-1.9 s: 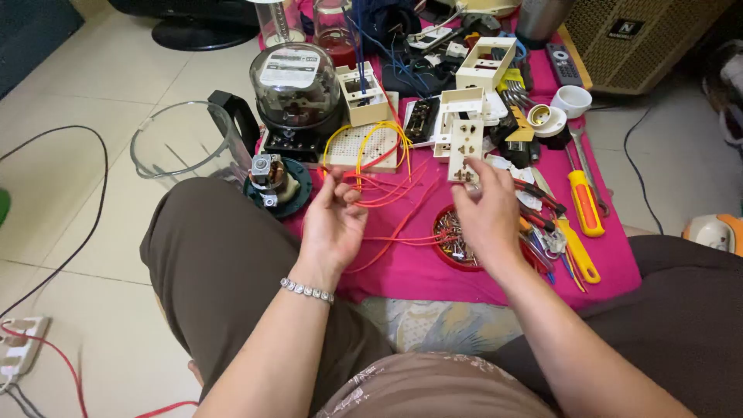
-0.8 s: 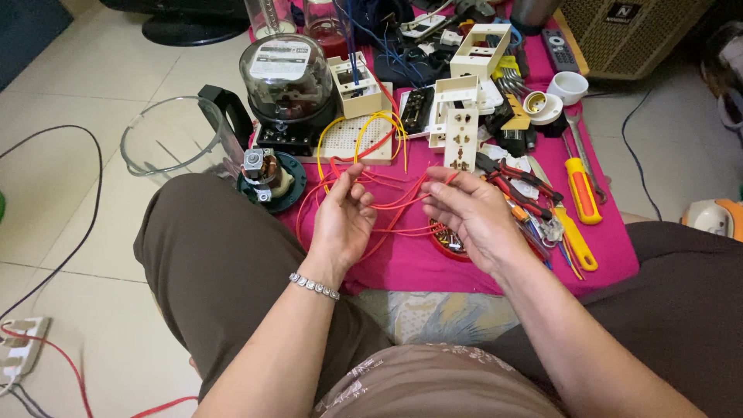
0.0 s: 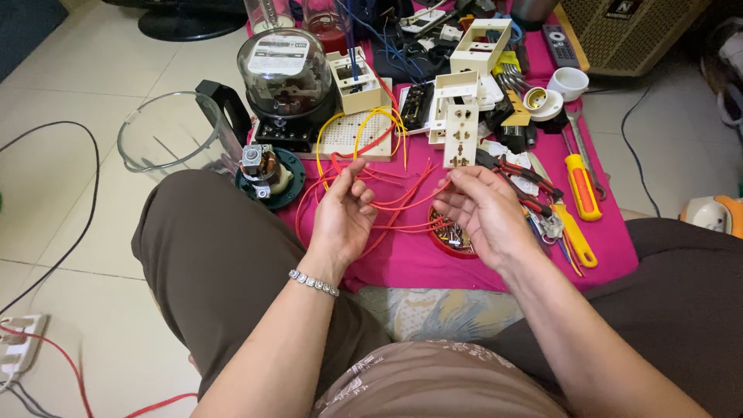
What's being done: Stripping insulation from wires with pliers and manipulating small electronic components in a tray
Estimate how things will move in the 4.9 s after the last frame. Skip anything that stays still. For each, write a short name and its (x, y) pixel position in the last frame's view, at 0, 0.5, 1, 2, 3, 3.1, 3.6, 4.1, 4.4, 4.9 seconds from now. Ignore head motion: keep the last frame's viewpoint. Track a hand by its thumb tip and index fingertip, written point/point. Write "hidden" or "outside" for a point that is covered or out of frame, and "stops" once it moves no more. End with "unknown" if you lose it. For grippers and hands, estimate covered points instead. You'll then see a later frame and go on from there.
red wire bundle: (381, 208) (374, 216) (393, 217) (393, 217) (357, 199) (359, 198) (385, 195) (342, 190) (336, 195) (332, 200)
red and black pliers: (517, 171) (524, 168) (544, 156) (470, 222) (483, 228) (477, 230) (475, 224) (482, 162) (479, 138) (463, 159)
left hand: (343, 168)/(362, 160) (363, 179)/(354, 169) (377, 190)/(370, 165) (449, 221)/(454, 211) (345, 212)/(354, 199) (363, 226)/(358, 202) (382, 195)/(381, 188) (398, 211)/(399, 199) (401, 218)/(403, 207) (425, 212)/(416, 194)
right hand: (454, 171)/(452, 171) (534, 189)/(542, 163) (556, 174)/(564, 163) (493, 212)/(444, 247) (471, 251)/(445, 240) (466, 255)/(440, 244) (461, 252)/(438, 252) (449, 186)/(458, 174) (432, 173)/(455, 150) (425, 197)/(441, 182)

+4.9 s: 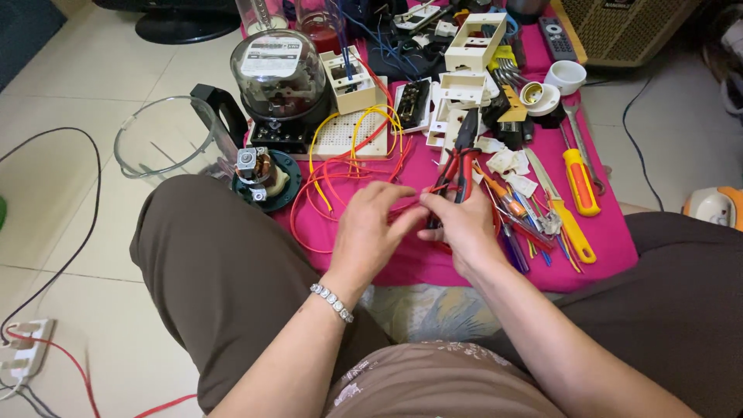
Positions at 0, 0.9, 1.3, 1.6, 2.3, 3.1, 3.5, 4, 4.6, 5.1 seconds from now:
red wire bundle: (331, 203) (329, 206) (333, 207) (331, 208) (332, 214) (333, 214) (332, 213) (332, 214) (335, 214) (349, 218)
red and black pliers: (460, 160) (470, 212) (469, 225) (468, 224) (483, 224) (477, 227) (456, 238) (452, 237) (452, 240) (491, 253)
left hand: (424, 213)/(414, 195) (404, 204)/(403, 199) (410, 209)/(411, 203) (411, 209)/(411, 203) (412, 211)/(413, 207) (414, 213)/(413, 207) (415, 213)/(414, 208) (420, 217)/(420, 210) (425, 219)/(425, 216) (470, 222)/(462, 219)
right hand: (424, 197)/(440, 181) (461, 236)/(454, 226) (463, 250)/(460, 238) (460, 250)/(458, 240) (472, 248)/(474, 232) (469, 252)/(472, 235) (451, 264)/(455, 241) (446, 264)/(450, 241) (449, 267)/(455, 239) (482, 273)/(475, 281)

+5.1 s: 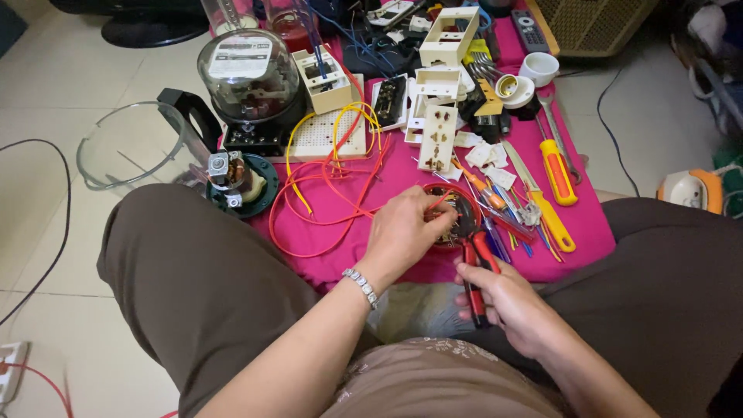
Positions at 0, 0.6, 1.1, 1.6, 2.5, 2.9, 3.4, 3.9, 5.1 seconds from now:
red and black pliers: (472, 247) (470, 247) (464, 243) (465, 238) (465, 233) (464, 235) (465, 240) (465, 246) (458, 238)
left hand: (449, 217)/(443, 214) (444, 210)/(439, 212) (408, 187)/(429, 186) (426, 203)/(427, 200) (431, 205)/(432, 201) (436, 212)/(441, 205) (440, 218)/(443, 212) (438, 222)/(441, 218) (433, 209)/(432, 217)
right hand: (465, 267)/(459, 276) (467, 255)/(452, 265) (464, 251)/(449, 262) (460, 254)/(454, 273) (452, 252)/(466, 244) (450, 254)/(468, 243) (453, 258)/(461, 249) (456, 263)/(454, 262) (452, 257)/(445, 254)

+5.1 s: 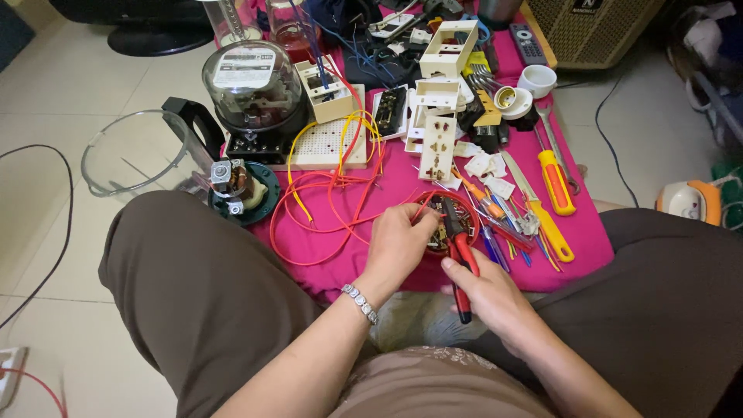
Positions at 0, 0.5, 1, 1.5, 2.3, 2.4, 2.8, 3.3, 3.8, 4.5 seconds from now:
red and black pliers: (457, 246) (462, 247) (466, 245) (448, 245) (443, 241) (442, 241) (438, 241) (438, 239) (439, 236) (447, 238)
left hand: (433, 217)/(431, 225) (434, 221)/(437, 225) (423, 211)/(428, 213) (405, 203)/(413, 210) (408, 209)/(409, 207) (408, 211)/(409, 208) (411, 214)/(411, 212) (412, 216)/(413, 213) (416, 222)/(417, 219) (424, 224)/(424, 213)
right hand: (451, 264)/(444, 262) (454, 266)/(453, 262) (471, 244)/(447, 249) (448, 262)/(443, 258) (423, 268)/(441, 245) (424, 266)/(441, 243) (427, 266)/(447, 238) (423, 263)/(443, 239) (419, 265)/(443, 242) (438, 267)/(440, 261)

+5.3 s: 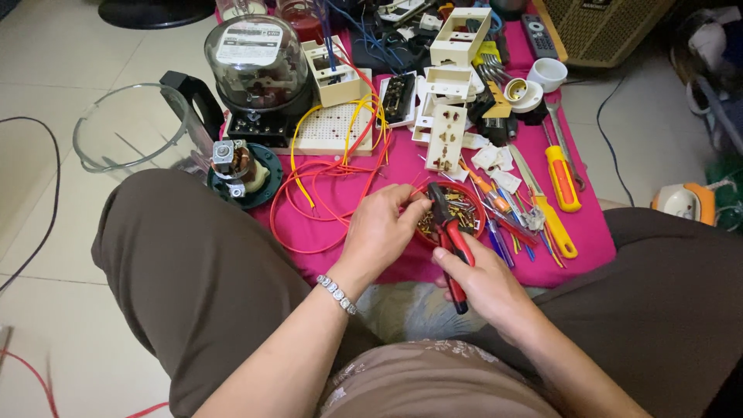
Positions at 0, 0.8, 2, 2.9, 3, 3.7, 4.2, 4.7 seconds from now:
left hand: (423, 208)/(423, 212) (421, 205)/(422, 219) (424, 205)/(428, 220) (423, 202)/(431, 204) (422, 201)/(429, 201) (406, 194)/(404, 180) (408, 191)/(406, 185) (414, 189)/(413, 185)
right hand: (440, 256)/(444, 244) (437, 255)/(435, 244) (440, 257)/(446, 243) (449, 240)/(434, 236) (452, 239)/(436, 235) (451, 249)/(432, 235) (446, 251)/(431, 247) (432, 248)/(437, 236)

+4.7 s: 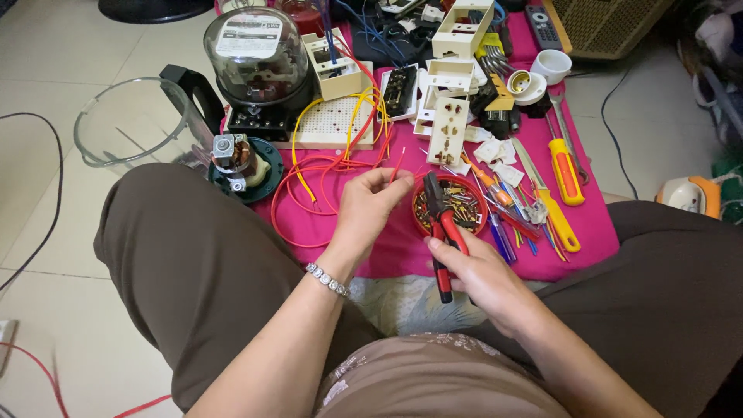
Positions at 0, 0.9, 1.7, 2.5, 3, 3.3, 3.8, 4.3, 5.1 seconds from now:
left hand: (414, 183)/(412, 179) (417, 190)/(417, 185) (418, 193)/(420, 190) (420, 191)/(422, 189) (419, 191)/(423, 190) (416, 192)/(420, 190) (419, 200)/(419, 189) (418, 196)/(420, 191) (415, 198)/(418, 202)
right hand: (431, 242)/(437, 230) (421, 240)/(441, 213) (420, 241)/(442, 218) (424, 246)/(431, 226) (421, 245)/(433, 224) (421, 245)/(428, 232) (429, 240)/(433, 233) (433, 240)/(443, 224) (432, 245)/(443, 227)

